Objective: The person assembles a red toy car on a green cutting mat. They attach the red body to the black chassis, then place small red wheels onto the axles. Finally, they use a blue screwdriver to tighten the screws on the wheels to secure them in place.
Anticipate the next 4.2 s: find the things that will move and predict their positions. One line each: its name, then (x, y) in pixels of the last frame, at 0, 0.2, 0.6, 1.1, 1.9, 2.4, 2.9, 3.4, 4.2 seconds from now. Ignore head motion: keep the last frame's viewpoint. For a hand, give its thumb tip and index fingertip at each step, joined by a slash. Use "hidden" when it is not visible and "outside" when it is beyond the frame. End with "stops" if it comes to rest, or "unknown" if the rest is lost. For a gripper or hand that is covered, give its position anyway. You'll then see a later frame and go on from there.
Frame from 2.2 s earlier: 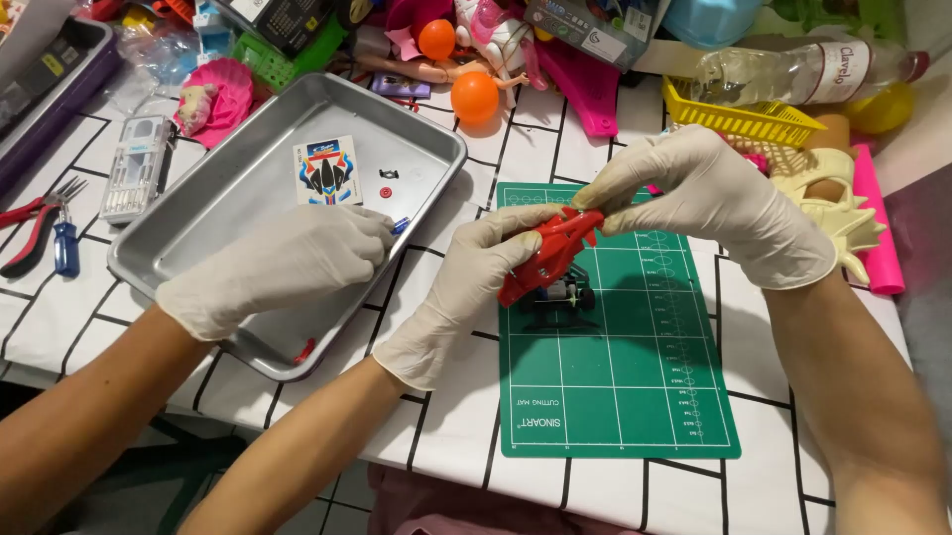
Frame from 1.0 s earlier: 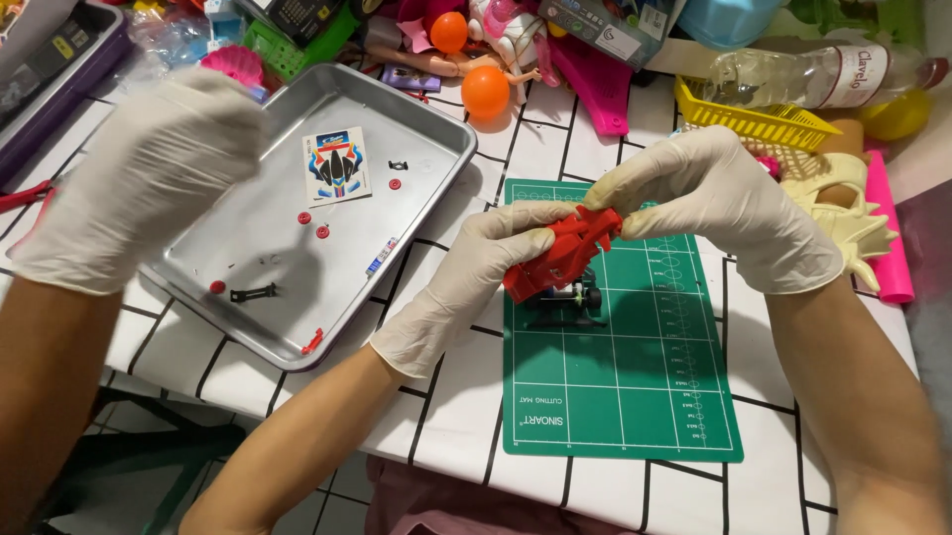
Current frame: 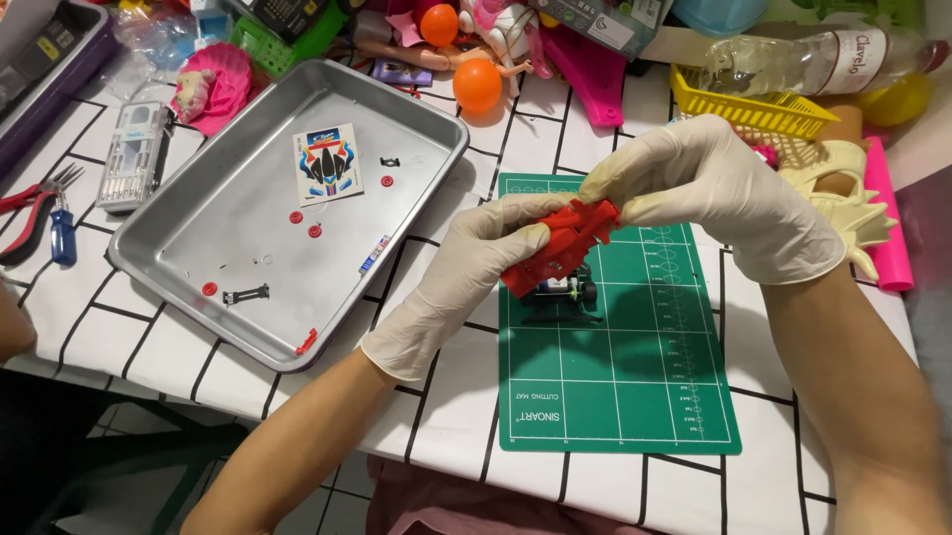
red toy car body shell: (561, 245) (556, 240) (561, 252) (563, 255) (508, 200) (515, 199) (530, 204) (537, 206) (615, 216)
black toy car chassis with wheels and motor: (562, 288) (562, 288) (562, 288) (562, 288) (562, 288) (562, 288) (562, 288) (562, 288) (550, 269)
left hand: (549, 233)/(568, 203) (547, 229)/(569, 198) (563, 263)/(568, 233) (569, 262)/(567, 235) (506, 191)/(500, 181) (504, 177)/(504, 167) (505, 180)/(516, 174) (509, 180)/(516, 176) (562, 252)/(526, 191)
right hand: (618, 224)/(592, 188) (610, 215)/(583, 176) (601, 217)/(571, 196) (604, 213)/(570, 196) (541, 231)/(525, 180) (533, 253)/(522, 166) (551, 216)/(527, 172) (550, 289)/(523, 161) (625, 265)/(626, 192)

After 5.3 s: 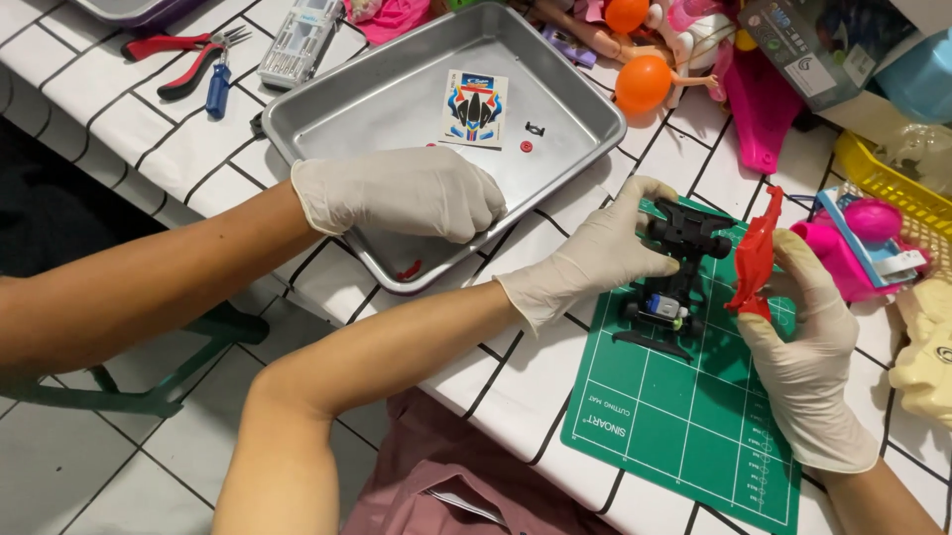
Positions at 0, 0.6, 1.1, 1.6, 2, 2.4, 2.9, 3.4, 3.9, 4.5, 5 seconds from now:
red toy car body shell: (756, 256) (759, 243) (725, 275) stops
black toy car chassis with wheels and motor: (674, 276) (669, 260) (654, 250) (657, 229) (661, 223) (670, 261) (674, 270) (678, 270) (677, 272) (677, 271) (686, 275)
long black plastic retaining clip: (366, 204) (366, 204) (366, 204) (356, 205) (501, 217) (721, 234) (679, 257) stops
left hand: (674, 270)/(670, 201) (667, 250)/(661, 206) (651, 228)/(647, 193) (652, 236)/(650, 201) (651, 231)/(647, 201) (668, 217)/(659, 201) (660, 226)/(654, 218) (665, 226)/(663, 217) (669, 223)/(667, 219) (659, 219)/(662, 221) (669, 216)/(669, 221)
right hand: (741, 301)/(785, 238) (753, 280)/(784, 225) (703, 339)/(729, 234) (385, 208)/(371, 211) (425, 197)/(394, 194) (732, 273)/(748, 229) (693, 271)/(694, 241) (684, 269)/(687, 241) (684, 267)/(688, 244) (697, 264)/(694, 245) (695, 271)/(691, 250)

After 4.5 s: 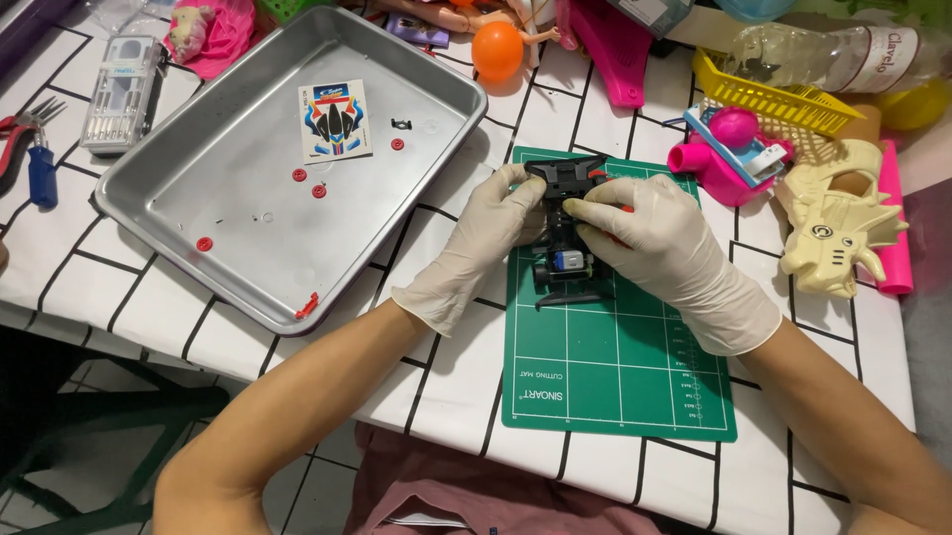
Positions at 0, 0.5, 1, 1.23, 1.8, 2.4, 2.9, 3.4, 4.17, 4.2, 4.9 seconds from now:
red toy car body shell: (616, 211) (616, 211) (616, 211) (616, 211) (616, 211) (616, 211) (616, 211) (616, 211) (611, 226) (609, 226) (643, 190)
left hand: (541, 183)/(546, 184) (543, 180)/(545, 184) (540, 179)/(547, 183) (543, 183)/(548, 185) (563, 213)/(551, 180) (562, 221)/(550, 184) (553, 207)/(549, 186) (563, 214)/(560, 189) (556, 220)/(554, 189) (556, 220)/(552, 190) (533, 202)/(532, 176)
right hand: (584, 218)/(572, 201) (584, 225)/(572, 207) (577, 230)/(571, 214) (577, 231)/(572, 217) (576, 226)/(571, 214) (580, 237)/(572, 208) (590, 235)/(587, 206) (595, 236)/(587, 210) (611, 276)/(620, 226) (610, 278)/(620, 227) (667, 225)/(656, 191)

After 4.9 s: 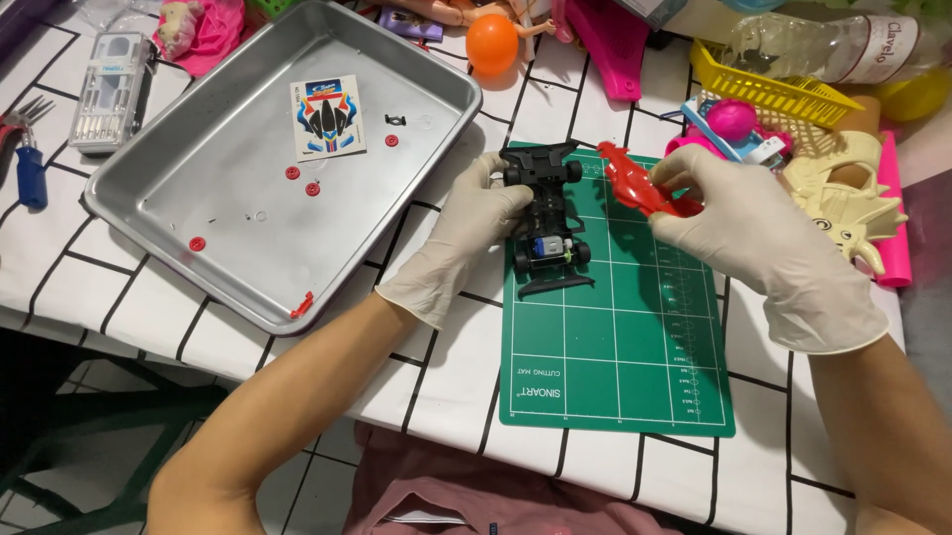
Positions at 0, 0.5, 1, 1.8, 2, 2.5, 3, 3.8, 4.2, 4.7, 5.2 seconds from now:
red toy car body shell: (637, 184) (559, 209) (540, 216) (543, 215) (549, 211) (555, 207) (555, 205) (555, 209) (547, 199) stops
black toy car chassis with wheels and motor: (546, 217) (549, 215) (545, 211) (544, 204) (545, 204) (545, 202) (544, 200) (547, 208) (545, 202) (528, 200) (530, 205)
left hand: (526, 197)/(524, 172) (533, 198)/(521, 164) (542, 198)/(540, 132) (548, 197)/(540, 124) (551, 197)/(540, 122) (542, 192)/(541, 121) (547, 189)/(539, 118) (556, 194)/(548, 175) (552, 171)/(541, 158) (521, 159)/(499, 141) (525, 162)/(485, 145)
right hand: (660, 220)/(650, 186) (607, 237)/(599, 184) (593, 259)/(583, 187) (590, 266)/(588, 176) (588, 265)/(586, 177) (589, 259)/(586, 174) (580, 259)/(582, 169) (558, 265)/(567, 176) (609, 172)/(595, 158) (568, 227)/(559, 200) (562, 235)/(560, 200)

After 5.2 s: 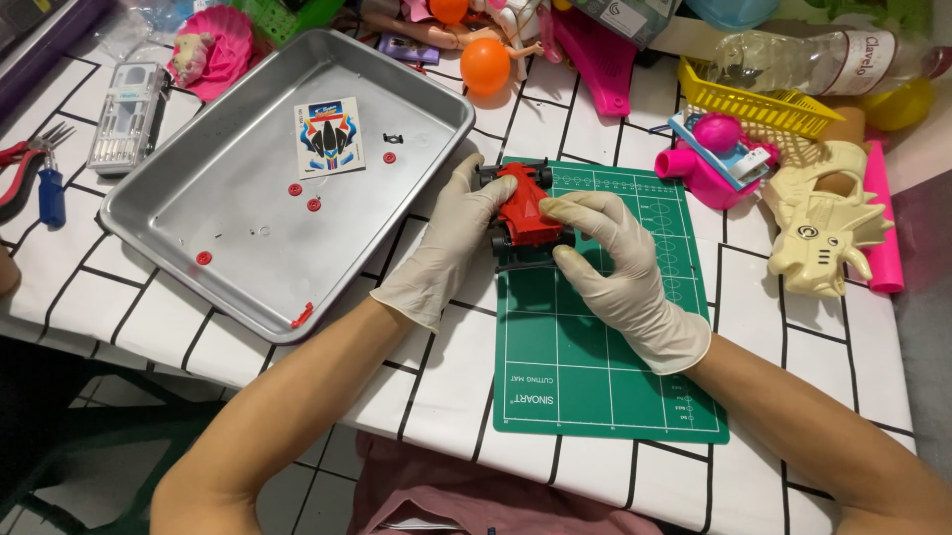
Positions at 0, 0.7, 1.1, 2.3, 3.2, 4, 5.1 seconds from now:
red toy car body shell: (525, 207) (533, 214) (534, 213) (532, 202) (530, 196) (525, 197) (528, 179)
black toy car chassis with wheels and motor: (522, 215) (527, 221) (529, 221) (529, 207) (524, 201) (515, 196) (525, 183)
left hand: (517, 175)/(481, 160) (529, 186)/(490, 158) (527, 187)/(497, 151) (552, 188)/(531, 187) (559, 204)/(528, 189) (546, 193)/(523, 183) (537, 182)/(529, 171)
right hand: (551, 244)/(548, 210) (539, 252)/(549, 218) (541, 252)/(549, 223) (532, 252)/(542, 231) (537, 245)/(547, 229) (491, 173)/(471, 168) (551, 188)/(553, 171)

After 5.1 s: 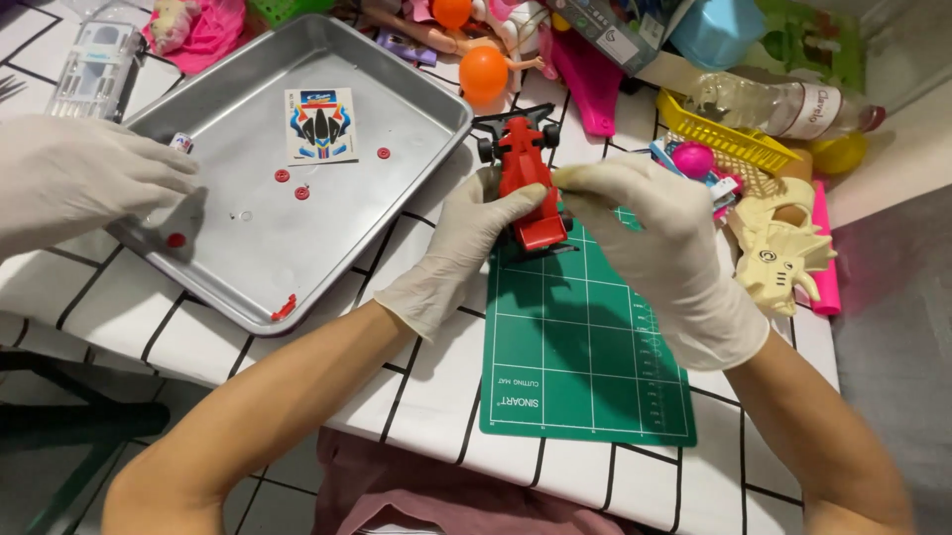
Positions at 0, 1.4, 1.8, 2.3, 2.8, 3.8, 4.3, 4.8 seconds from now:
red toy car body shell: (530, 184) (548, 209) (547, 202) (546, 199) (548, 202) stops
black toy car chassis with wheels and motor: (527, 187) (539, 215) (539, 208) (537, 202) (539, 205) stops
left hand: (541, 187)/(528, 176) (572, 209)/(542, 199) (585, 209)/(544, 184) (580, 207)/(534, 180) (580, 210)/(532, 179) (588, 222)/(537, 177) (586, 219)/(537, 175) (588, 207)/(537, 172)
right hand: (561, 193)/(566, 176) (582, 251)/(589, 244) (588, 239)/(605, 233) (578, 235)/(593, 216) (575, 237)/(591, 217) (582, 228)/(599, 211) (585, 226)/(601, 212) (595, 233)/(601, 217)

